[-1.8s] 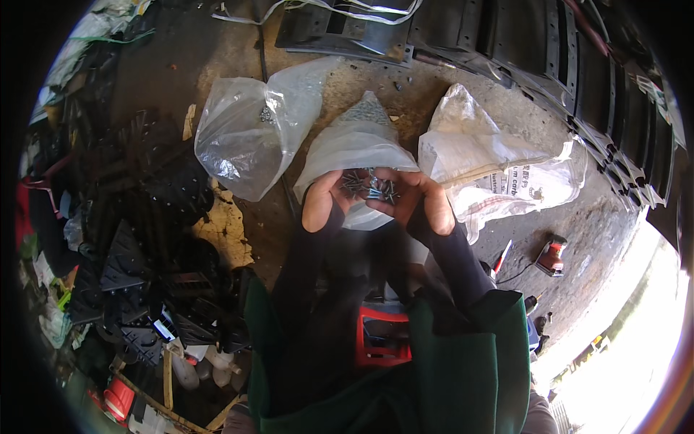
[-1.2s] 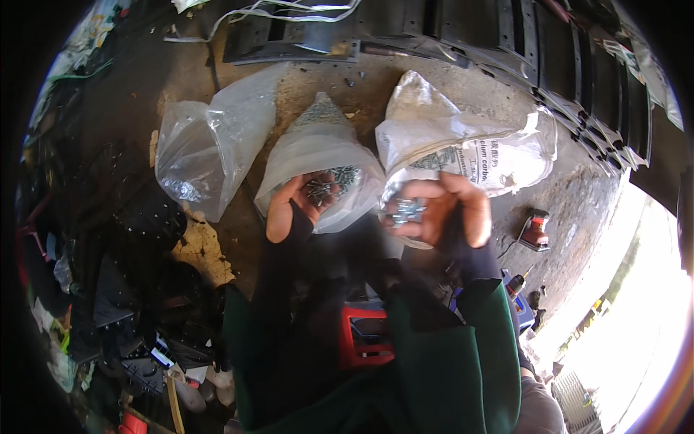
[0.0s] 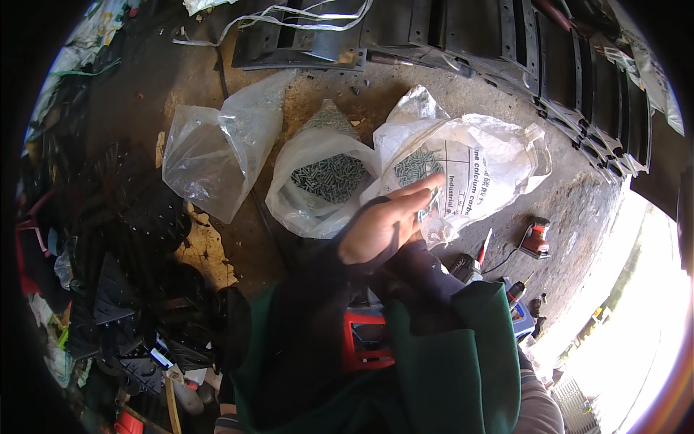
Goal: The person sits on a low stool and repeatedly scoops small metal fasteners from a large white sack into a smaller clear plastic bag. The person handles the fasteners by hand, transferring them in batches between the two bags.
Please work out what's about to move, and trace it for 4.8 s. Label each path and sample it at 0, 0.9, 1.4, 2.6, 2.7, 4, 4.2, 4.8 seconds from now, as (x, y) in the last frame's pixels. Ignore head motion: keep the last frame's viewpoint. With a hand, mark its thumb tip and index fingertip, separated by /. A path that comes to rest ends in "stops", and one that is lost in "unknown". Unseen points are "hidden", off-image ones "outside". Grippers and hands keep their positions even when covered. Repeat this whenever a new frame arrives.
white printed woven sack: (461, 163) (449, 168) (451, 169) (450, 174) (451, 173) (452, 168) stops
left hand: (427, 186)/(454, 186) (335, 189)/(334, 164) (317, 185)/(322, 177) (365, 198)/(370, 177) (343, 184)/(351, 174) (352, 183)/(349, 166) (351, 167)/(353, 154) (297, 195)/(311, 184)
right hand: (362, 238)/(362, 215) (388, 229)/(384, 203) (390, 233)/(383, 206) (380, 239)/(375, 212) (381, 237)/(377, 211) (391, 230)/(387, 201) stops

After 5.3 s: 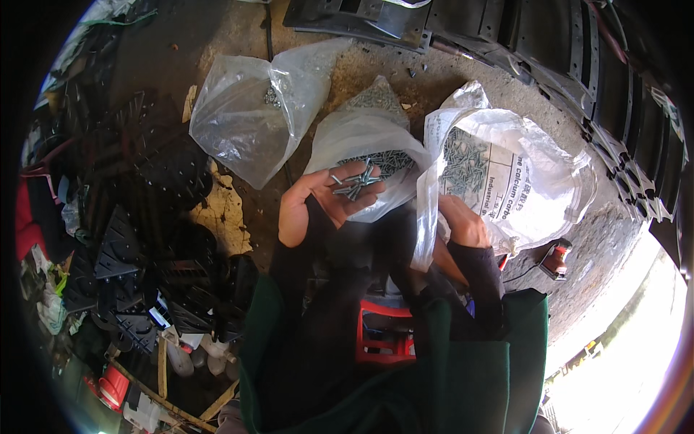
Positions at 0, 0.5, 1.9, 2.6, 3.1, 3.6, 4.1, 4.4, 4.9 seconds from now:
handful of silver screws: hidden hidden (368, 199) (367, 194) (396, 210) (446, 210) (463, 213) (455, 212) (456, 203)
left hand: (320, 169)/(361, 167) (464, 197)/(473, 172) (348, 186)/(376, 172) (320, 186)/(361, 172) (342, 191)/(390, 182) (416, 198)/(438, 190) (456, 209)/(464, 200) (447, 205)/(457, 195) (437, 188)/(452, 183)
right hand: (430, 226)/(431, 195) (402, 230)/(408, 205) (385, 150)/(352, 163) (396, 153)/(366, 163) (446, 177)/(406, 174) (496, 182)/(453, 169) (494, 182)/(456, 173) (477, 181)/(445, 177) (497, 172)/(465, 164)

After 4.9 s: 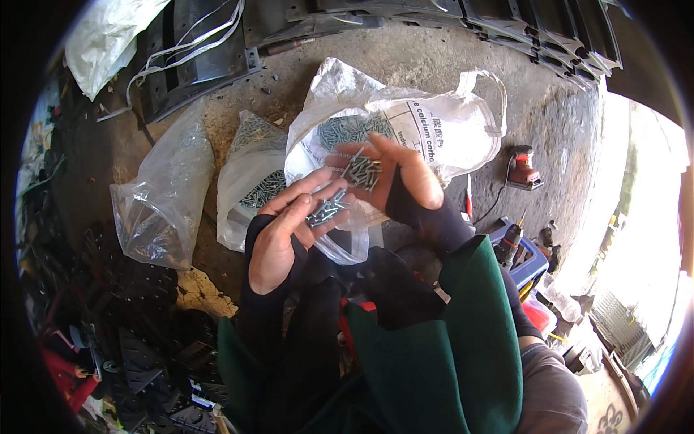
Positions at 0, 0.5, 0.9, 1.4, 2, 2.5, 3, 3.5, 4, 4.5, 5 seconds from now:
translucent plastic bag of screws: (255, 181) (255, 181) (255, 181) (255, 181) (255, 181) (255, 181) (255, 181) (267, 181) (258, 201) (243, 202) (243, 202)
handful of silver screws: (346, 190) (329, 198) (363, 180) (369, 178) hidden hidden hidden hidden hidden hidden hidden
left hand: (305, 194)/(329, 175) (307, 192)/(328, 163) (353, 197)/(360, 157) (318, 182)/(321, 152) (278, 199)/(281, 170) (133, 230)/(132, 216) (239, 246)/(221, 247) (271, 222)/(270, 220) (236, 233)/(242, 227) (250, 220)/(247, 199) (242, 211)/(248, 196)
right hand: (377, 134)/(345, 145) (374, 150)/(339, 154) (364, 160)/(329, 160) (369, 158)/(343, 160) (355, 185)/(346, 177) (377, 163)/(361, 150) (317, 301)/(286, 280) (263, 173)/(267, 172) (266, 171)/(253, 180) (286, 176)/(272, 181) (261, 181)/(238, 198)

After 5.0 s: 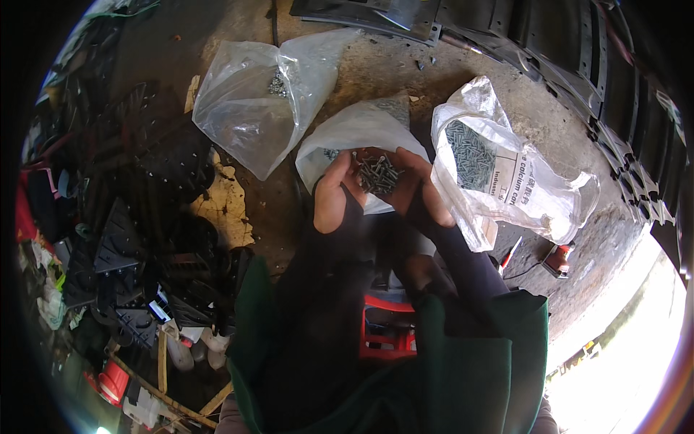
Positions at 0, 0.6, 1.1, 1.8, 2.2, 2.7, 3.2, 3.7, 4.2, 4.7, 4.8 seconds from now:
handful of silver screws: (375, 174) (358, 176) (351, 191) (347, 205) (354, 201) (365, 203) hidden hidden hidden hidden hidden
left hand: (343, 154)/(357, 144) (343, 157)/(361, 150) (328, 170)/(361, 161) (318, 186)/(353, 170) (315, 189)/(357, 175) (319, 193)/(360, 182) (302, 197)/(364, 190) (367, 158)/(368, 144) (372, 139)/(371, 125) (358, 145)/(358, 132) (355, 153)/(361, 143)
right hand: (397, 141)/(356, 140) (418, 152)/(383, 162) (407, 159)/(377, 158) (387, 157)/(360, 153) (381, 161)/(355, 162) (367, 171)/(349, 175) (365, 197)/(350, 198) (542, 234)/(517, 246) (407, 299)/(395, 280) (377, 180)/(386, 156) (385, 166)/(388, 150)

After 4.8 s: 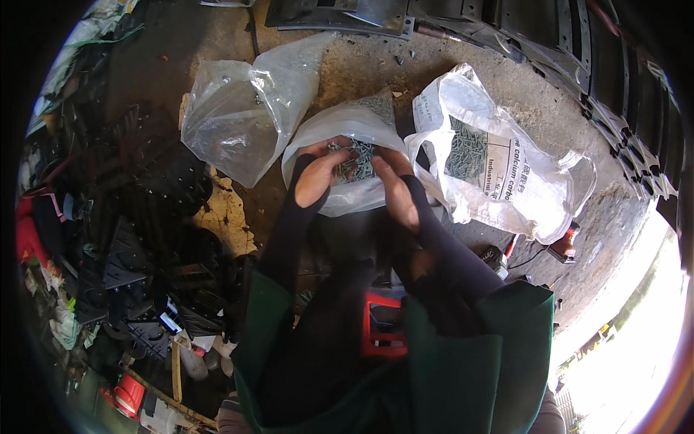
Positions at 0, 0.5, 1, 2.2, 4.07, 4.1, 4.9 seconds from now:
handful of silver screws: (349, 158) (350, 180) (355, 175) (430, 231) hidden hidden hidden
left hand: (342, 154)/(349, 144) (325, 171)/(350, 159) (322, 172)/(349, 163) (316, 172)/(325, 155) (310, 173)/(335, 157) (306, 174)/(335, 159) (290, 166)/(344, 158)
right hand: (373, 164)/(376, 148) (378, 144)/(349, 148) (380, 141)/(354, 143) (456, 196)/(419, 216) (375, 141)/(346, 148) stops

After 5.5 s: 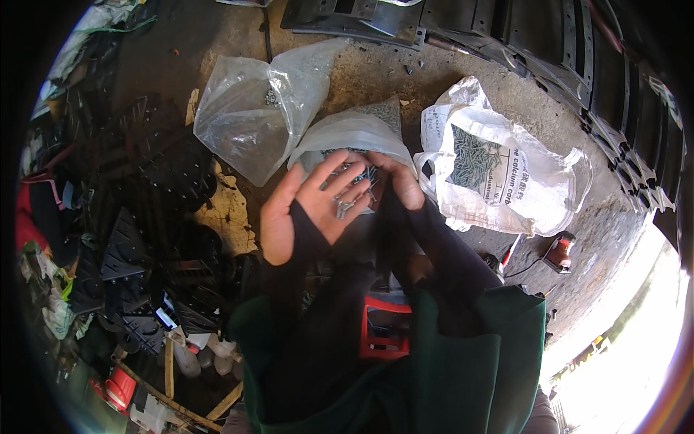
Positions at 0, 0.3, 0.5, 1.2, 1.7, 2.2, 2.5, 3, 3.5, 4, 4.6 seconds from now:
handful of silver screws: (359, 184) (360, 181) (372, 207) hidden hidden hidden hidden hidden hidden hidden hidden
handful of silver screws: hidden hidden hidden hidden (344, 172) (354, 186) (359, 180) (366, 193) hidden hidden hidden
left hand: (293, 164)/(349, 154) (281, 163)/(339, 153) (282, 179)/(310, 162) (367, 160)/(370, 139) (332, 169)/(345, 160) (331, 180)/(356, 174) (321, 182)/(357, 176) (291, 182)/(301, 161) (372, 167)/(370, 142) (349, 159)/(354, 158) (323, 176)/(361, 165)
right hand: (372, 154)/(347, 158) (371, 160)/(349, 162) (385, 175)/(359, 191) (443, 273)/(434, 243) (375, 157)/(358, 153) (372, 150)/(346, 157) (368, 157)/(341, 162) (384, 165)/(344, 167) (523, 174)/(501, 160) (371, 232)/(366, 212) (387, 157)/(355, 158)

